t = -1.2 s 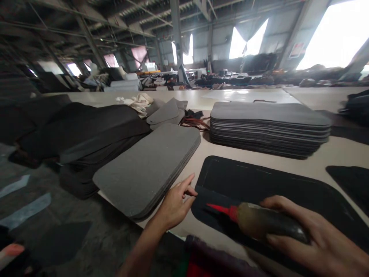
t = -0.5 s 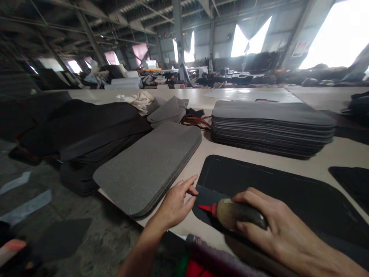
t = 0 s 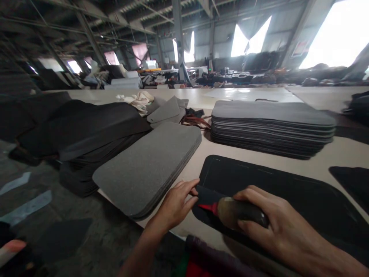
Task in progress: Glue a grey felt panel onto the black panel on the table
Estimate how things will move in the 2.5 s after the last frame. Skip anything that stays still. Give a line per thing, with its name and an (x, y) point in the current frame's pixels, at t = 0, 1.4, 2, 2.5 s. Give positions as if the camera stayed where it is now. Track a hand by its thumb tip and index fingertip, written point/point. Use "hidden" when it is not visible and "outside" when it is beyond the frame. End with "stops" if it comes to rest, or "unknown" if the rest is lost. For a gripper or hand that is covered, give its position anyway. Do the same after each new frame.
glue bottle with red nozzle: (236, 213) (239, 214) (241, 214) (246, 214)
right hand: (246, 222)/(235, 210) (254, 220)/(240, 213) (257, 221)/(243, 214) (259, 221)/(244, 212)

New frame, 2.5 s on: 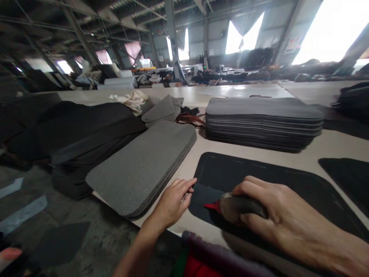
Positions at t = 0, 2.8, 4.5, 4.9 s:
left hand: (188, 193)/(197, 180) (188, 193)/(193, 182) (182, 198)/(187, 194) (139, 208)/(134, 200)

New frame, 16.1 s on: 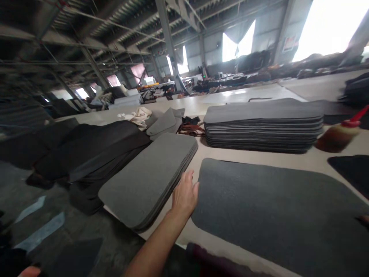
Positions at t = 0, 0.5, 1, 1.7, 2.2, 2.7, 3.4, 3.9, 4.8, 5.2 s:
grey felt panel: hidden (271, 202) (267, 205) (255, 210) (254, 210) (260, 203) stops
left hand: (195, 184)/(193, 173) (246, 205)/(241, 188) (247, 199)/(226, 172) (246, 199)/(228, 173) unknown

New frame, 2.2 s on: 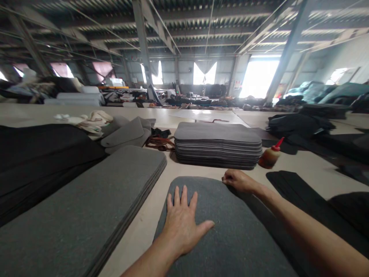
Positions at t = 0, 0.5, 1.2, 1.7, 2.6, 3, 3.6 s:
grey felt panel: (219, 229) (224, 222) stops
right hand: (226, 181)/(225, 183) (223, 186)/(223, 179) (247, 196)/(261, 184) (241, 213)/(245, 195) (247, 220)/(246, 198) (249, 220)/(247, 198) (249, 215)/(249, 195)

